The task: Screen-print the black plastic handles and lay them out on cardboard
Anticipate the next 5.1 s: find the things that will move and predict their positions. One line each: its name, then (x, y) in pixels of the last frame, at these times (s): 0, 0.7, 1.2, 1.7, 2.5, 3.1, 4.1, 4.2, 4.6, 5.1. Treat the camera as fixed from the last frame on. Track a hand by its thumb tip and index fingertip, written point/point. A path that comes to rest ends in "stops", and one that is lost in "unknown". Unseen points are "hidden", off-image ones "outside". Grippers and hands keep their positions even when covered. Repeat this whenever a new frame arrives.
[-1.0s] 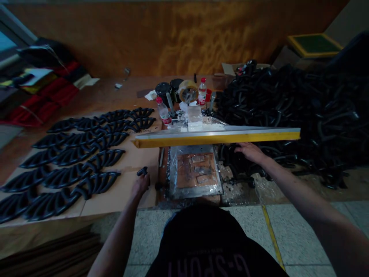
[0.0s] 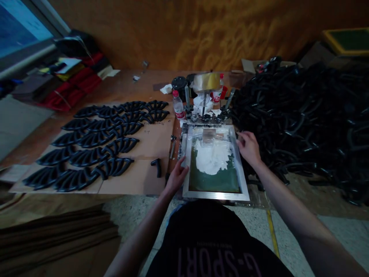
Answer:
aluminium screen-printing frame: (214, 162) (213, 161) (220, 156) (230, 130) (230, 130) (215, 162) (213, 161) (215, 162) (235, 126) (226, 129)
small ink squeegee: (209, 136) (206, 163) (211, 110) (211, 110) (211, 110) (211, 110) (206, 151) (207, 135) (211, 110) (211, 110)
black plastic handle: hidden hidden hidden (207, 157) (155, 168) stops
black plastic handle: hidden hidden hidden hidden (214, 158) hidden hidden hidden (209, 161) (160, 174)
left hand: (188, 167)/(185, 158) (188, 167)/(185, 161) (178, 150)/(186, 151) (200, 159)/(205, 164) (161, 145)/(166, 152) (187, 164)/(185, 157) (189, 165)/(186, 159) (187, 162)/(185, 156) (173, 128)/(183, 125) (167, 170)/(171, 174)
right hand: (235, 141)/(234, 135) (214, 165)/(208, 166) (235, 123)/(232, 120) (206, 164)/(208, 164) (222, 161)/(215, 155) (238, 142)/(237, 139) (208, 155)/(202, 148) (211, 140)/(207, 128) (221, 151)/(224, 151) (219, 159)/(216, 161)

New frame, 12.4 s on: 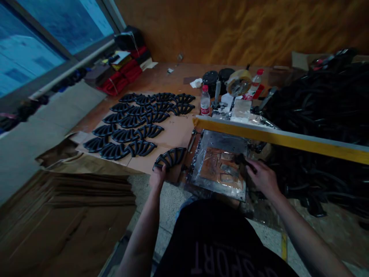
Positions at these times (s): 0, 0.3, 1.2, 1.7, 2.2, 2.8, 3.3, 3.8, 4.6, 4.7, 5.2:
aluminium screen-printing frame: (262, 132) (262, 132) (262, 132) (262, 132) (262, 132) (233, 165) (231, 164) (233, 166) (261, 135) stops
small ink squeegee: (242, 109) (242, 109) (242, 109) (242, 109) (242, 109) (242, 109) (228, 170) (228, 148) (242, 109) stops
black plastic handle: (183, 154) (182, 154) (179, 131) (184, 116) (186, 119) stops
black plastic handle: (177, 155) (176, 154) (173, 129) (178, 116) (181, 120) stops
black plastic handle: (172, 156) (169, 155) (162, 125) (172, 114) (176, 120) stops
black plastic handle: (167, 159) (163, 157) (155, 126) (167, 115) (171, 121) stops
black plastic handle: (160, 164) (159, 163) (155, 135) (164, 119) (167, 122) stops
black plastic handle: (246, 162) (226, 162) (228, 161) (228, 161) hidden hidden hidden hidden (213, 164) (209, 162) (185, 156)
left hand: (167, 165)/(161, 166) (181, 164)/(174, 159) (176, 142)/(174, 135) (181, 124)/(178, 119) (191, 129)/(189, 124) (206, 159)/(204, 151) (205, 163)/(203, 155) (206, 161)/(203, 153) (213, 163)/(217, 170) unknown
right hand: (249, 167)/(246, 161) (230, 166)/(224, 163) (177, 144)/(178, 138) (182, 139)/(181, 134) unknown

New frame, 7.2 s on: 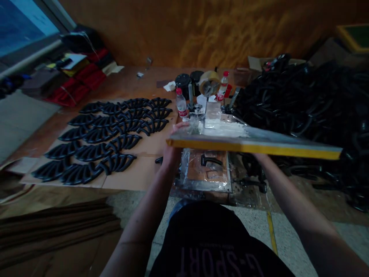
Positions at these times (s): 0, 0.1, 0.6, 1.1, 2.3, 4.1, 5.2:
aluminium screen-printing frame: (232, 138) (239, 132) (233, 131) (233, 131) (214, 161) (231, 128) (219, 159)
small ink squeegee: (213, 111) (213, 111) (213, 111) (213, 111) (211, 167) (214, 108) (214, 108)
black plastic handle: (212, 160) (212, 159) (163, 161) (160, 169) (158, 167) stops
black plastic handle: hidden hidden hidden (233, 149) hidden (149, 170) (151, 171)
left hand: (175, 123)/(187, 121) (177, 125)/(185, 122) (171, 160)/(174, 165) (166, 155)/(164, 159) (190, 164)/(188, 158) (156, 168)/(154, 174) (187, 161)/(187, 154)
right hand: (239, 136)/(238, 137) (219, 158)/(222, 156) (230, 153)/(228, 151) (231, 150)/(231, 146) (218, 169)/(212, 170) (247, 167)/(241, 168) (240, 145)/(238, 142)

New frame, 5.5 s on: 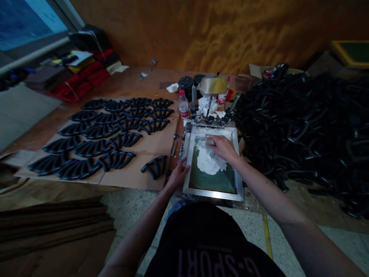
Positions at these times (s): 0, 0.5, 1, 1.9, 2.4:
aluminium screen-printing frame: (213, 162) (214, 162) (223, 154) (236, 131) (236, 131)
small ink squeegee: (210, 142) (207, 162) (218, 115) stops
black plastic handle: hidden hidden hidden (140, 180) (143, 172)
left hand: (189, 166)/(187, 159) (189, 166)/(187, 160) (180, 143)/(188, 146) (149, 174)/(150, 176) (166, 140)/(170, 143)
right hand: (210, 146)/(210, 141) (213, 165)/(208, 164) (242, 119)/(241, 114) (244, 173)/(238, 174) (217, 161)/(212, 156)

